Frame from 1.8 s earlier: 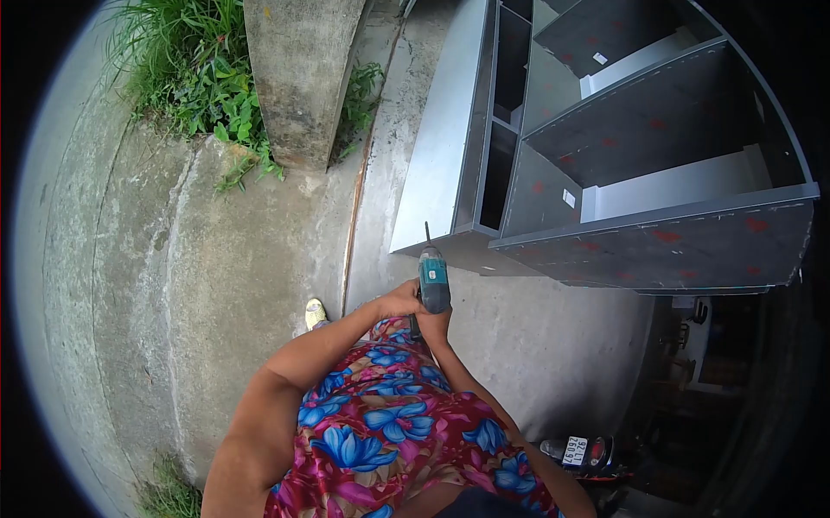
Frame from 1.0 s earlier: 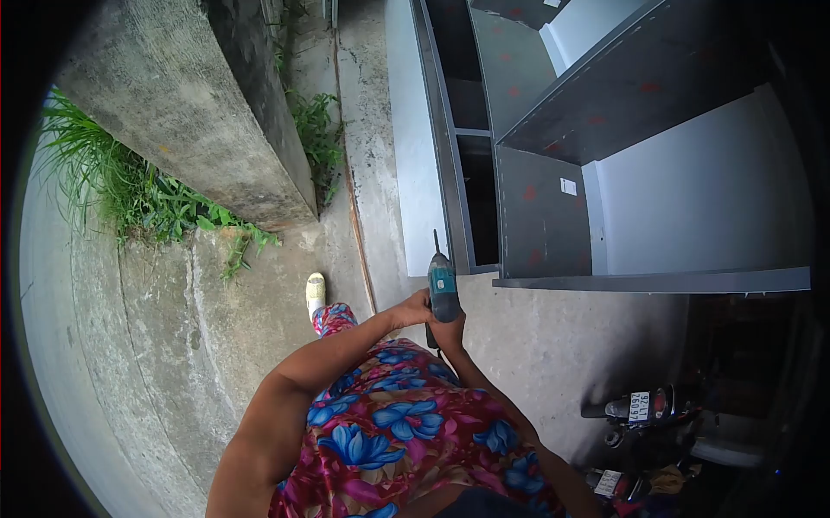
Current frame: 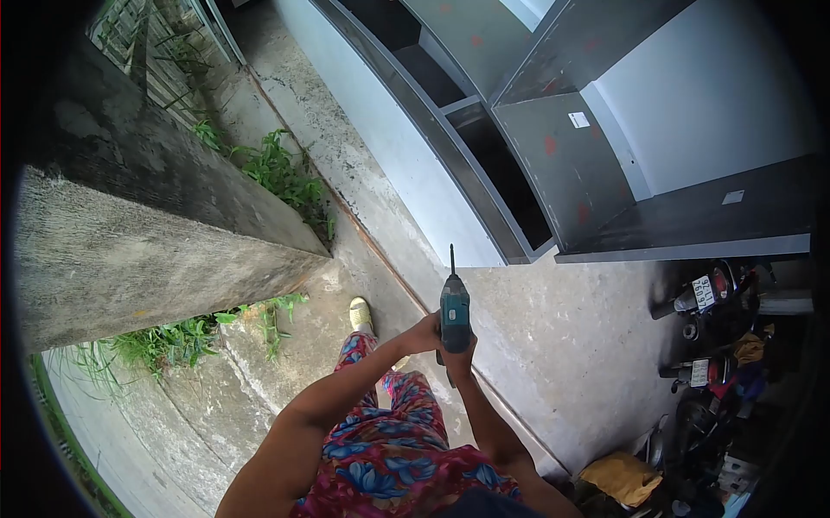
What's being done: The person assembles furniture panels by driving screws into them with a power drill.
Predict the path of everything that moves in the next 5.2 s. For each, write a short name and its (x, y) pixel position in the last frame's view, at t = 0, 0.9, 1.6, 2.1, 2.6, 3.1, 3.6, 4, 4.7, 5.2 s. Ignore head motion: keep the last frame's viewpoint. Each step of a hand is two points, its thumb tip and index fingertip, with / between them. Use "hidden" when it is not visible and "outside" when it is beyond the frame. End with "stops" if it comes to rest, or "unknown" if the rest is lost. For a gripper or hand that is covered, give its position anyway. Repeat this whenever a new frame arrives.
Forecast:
teal cordless power drill: (455, 313) (428, 291) (445, 315) (444, 323) (456, 326) (457, 322) (434, 321) (435, 311) stops
left hand: (459, 346)/(464, 319) (420, 298)/(436, 273) (432, 317)/(451, 296) (432, 329)/(450, 307) (440, 325)/(461, 306) (443, 325)/(460, 307) (425, 328)/(440, 312) (424, 320)/(436, 305) (427, 318)/(439, 305) (424, 318)/(439, 299)
right hand: (439, 331)/(449, 323) (435, 279)/(429, 272) (438, 300)/(439, 295) (439, 313)/(440, 311) (448, 313)/(451, 311) (447, 310)/(451, 309) (427, 312)/(433, 311) (424, 307)/(428, 305) stops

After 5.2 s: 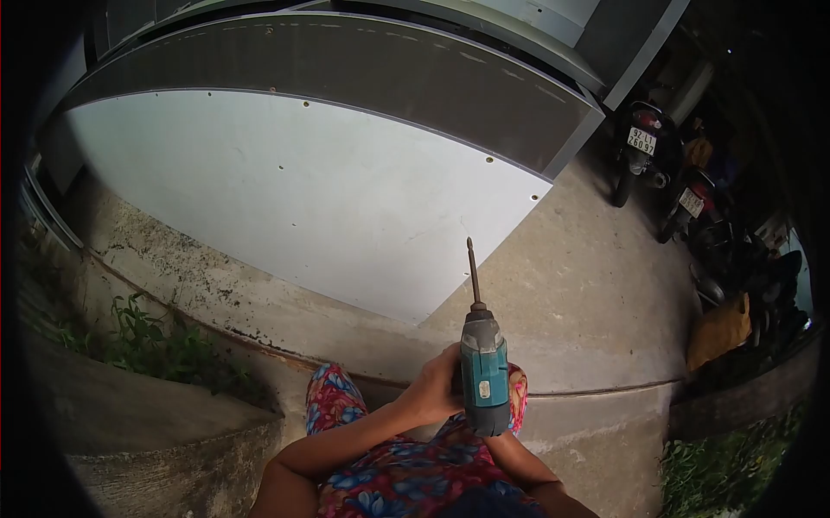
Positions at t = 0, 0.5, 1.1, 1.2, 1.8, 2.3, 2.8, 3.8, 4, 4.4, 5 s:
teal cordless power drill: (485, 372) (500, 333) (373, 268) (355, 256) (318, 224) (304, 204) (308, 174) (316, 259) (320, 272) (313, 289) (316, 309)
left hand: (484, 397)/(479, 349) (493, 363)/(486, 298) (393, 303)/(370, 262) (379, 291)/(358, 257) (343, 260)/(324, 230) (329, 245)/(311, 213) (327, 222)/(304, 185) (342, 288)/(328, 267) (345, 300)/(332, 282) (343, 309)/(337, 303) (340, 320)/(338, 317)
right hand: (461, 375)/(465, 366) (463, 337)/(464, 330) (351, 288)/(360, 265) (338, 278)/(348, 255) (304, 254)/(312, 230) (293, 238)/(302, 218) (295, 218)/(302, 201) (312, 282)/(319, 265) (317, 297)/(324, 278) (320, 312)/(327, 301) (327, 328)/(335, 317)

